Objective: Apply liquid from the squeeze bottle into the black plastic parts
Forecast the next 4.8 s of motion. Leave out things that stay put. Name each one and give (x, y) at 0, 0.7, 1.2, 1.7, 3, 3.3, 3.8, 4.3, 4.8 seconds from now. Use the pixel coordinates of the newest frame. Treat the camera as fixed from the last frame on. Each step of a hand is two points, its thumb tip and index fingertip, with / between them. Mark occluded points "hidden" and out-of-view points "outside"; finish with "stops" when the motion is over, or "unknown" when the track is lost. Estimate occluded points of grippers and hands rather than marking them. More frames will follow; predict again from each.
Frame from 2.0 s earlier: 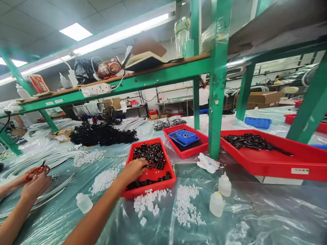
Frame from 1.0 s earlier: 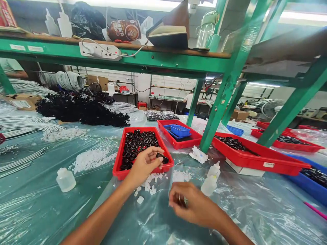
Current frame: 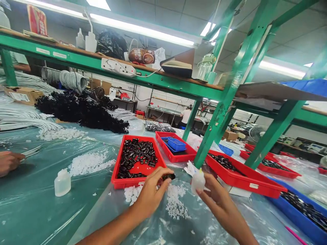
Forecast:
translucent squeeze bottle with yellow nozzle: (198, 181) (187, 179) (193, 178) (193, 178) stops
glossy black plastic part: (169, 177) (162, 170) (166, 176) (170, 181) (171, 183) (172, 185) stops
left hand: (173, 179)/(173, 177) (162, 172)/(165, 167) (166, 177)/(170, 172) (170, 183)/(175, 178) (170, 185)/(178, 181) (171, 187)/(179, 183) (171, 187)/(179, 183) (174, 188)/(178, 183) (175, 188)/(176, 186)
right hand: (195, 187)/(192, 176) (186, 179)/(182, 173) (191, 178)/(190, 171) (192, 178)/(191, 175) (194, 179)/(191, 177) stops

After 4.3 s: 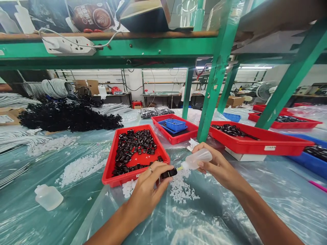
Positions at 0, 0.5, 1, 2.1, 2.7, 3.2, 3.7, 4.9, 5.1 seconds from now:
translucent squeeze bottle with yellow nozzle: (197, 159) (197, 158) (196, 158) (197, 158) (199, 160) (198, 160) (201, 158) (209, 176) (209, 176)
left hand: (170, 175)/(174, 169) (171, 174)/(174, 172) (170, 172)/(172, 166) (172, 174)/(172, 168) (170, 177)/(176, 168) (169, 177)/(176, 168) (170, 177)/(176, 173) (164, 172)/(168, 173) (166, 174)/(168, 177)
right hand: (194, 161)/(194, 157) (195, 158)/(193, 156) (193, 158)/(193, 156) (194, 158)/(193, 157) (195, 162)/(195, 159) (194, 164)/(195, 159) (200, 160)/(198, 156) (170, 231)/(161, 231) (167, 225)/(163, 234)

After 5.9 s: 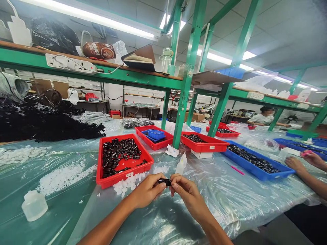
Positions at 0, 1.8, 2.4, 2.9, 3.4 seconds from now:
glossy black plastic part: (165, 182) (135, 157) hidden hidden hidden
left hand: (171, 182)/(164, 189) (141, 155)/(138, 160) (119, 166)/(119, 163) (120, 165)/(117, 166) (151, 166)/(151, 168)
right hand: (173, 183)/(172, 188) (190, 168)/(184, 172) (150, 181)/(146, 184) (148, 185)/(145, 191) (155, 165)/(154, 168)

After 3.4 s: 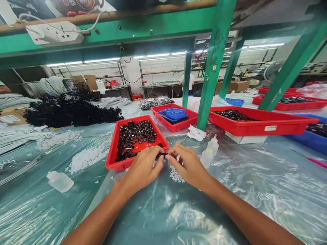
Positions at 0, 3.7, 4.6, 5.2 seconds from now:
translucent squeeze bottle with yellow nozzle: (207, 157) (207, 157) (192, 146) (188, 152)
glossy black plastic part: (162, 155) (171, 160) (162, 146) (153, 143)
right hand: (167, 154)/(167, 158) (170, 160)/(175, 163) (185, 154)/(184, 147) (186, 153)/(183, 146)

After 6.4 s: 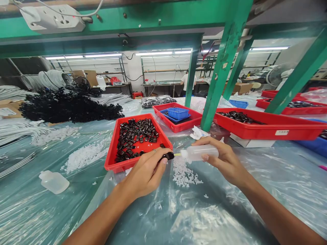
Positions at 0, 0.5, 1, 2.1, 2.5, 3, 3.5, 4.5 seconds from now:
glossy black plastic part: (168, 156) (169, 156) (170, 157) (171, 159) (171, 159) (172, 160) (173, 162) (174, 164)
left hand: (166, 158)/(173, 156) (166, 159)/(174, 156) (166, 159)/(174, 157) (167, 160)/(177, 156) (169, 163)/(177, 153) (171, 161)/(161, 175) (171, 161)/(158, 176) (172, 161)/(158, 176)
right hand: (197, 151)/(193, 149) (198, 150)/(194, 149) (199, 151)/(194, 149) (200, 150)/(197, 150) (202, 149)/(198, 149) (202, 150)/(199, 150) stops

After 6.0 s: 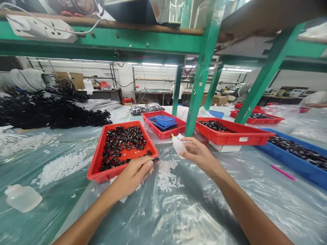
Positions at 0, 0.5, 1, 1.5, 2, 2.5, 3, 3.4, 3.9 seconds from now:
translucent squeeze bottle with yellow nozzle: (179, 146) (185, 160) (180, 167) stops
glossy black plastic part: (154, 160) (152, 157) (152, 159) (160, 168) (162, 170) stops
left hand: (156, 159)/(150, 175) (152, 158)/(154, 162) (150, 161)/(155, 161) (160, 167)/(160, 175) (163, 170)/(163, 177) (162, 171)/(164, 178) (163, 173)/(165, 180) (162, 173)/(166, 179) (162, 173)/(163, 182)
right hand: (178, 151)/(180, 143) (182, 164)/(183, 147) (147, 203)/(146, 215) (172, 161)/(171, 164) (171, 164)/(168, 171) (171, 164)/(169, 170) (172, 166)/(169, 172) (171, 167)/(167, 172) (172, 169)/(167, 170)

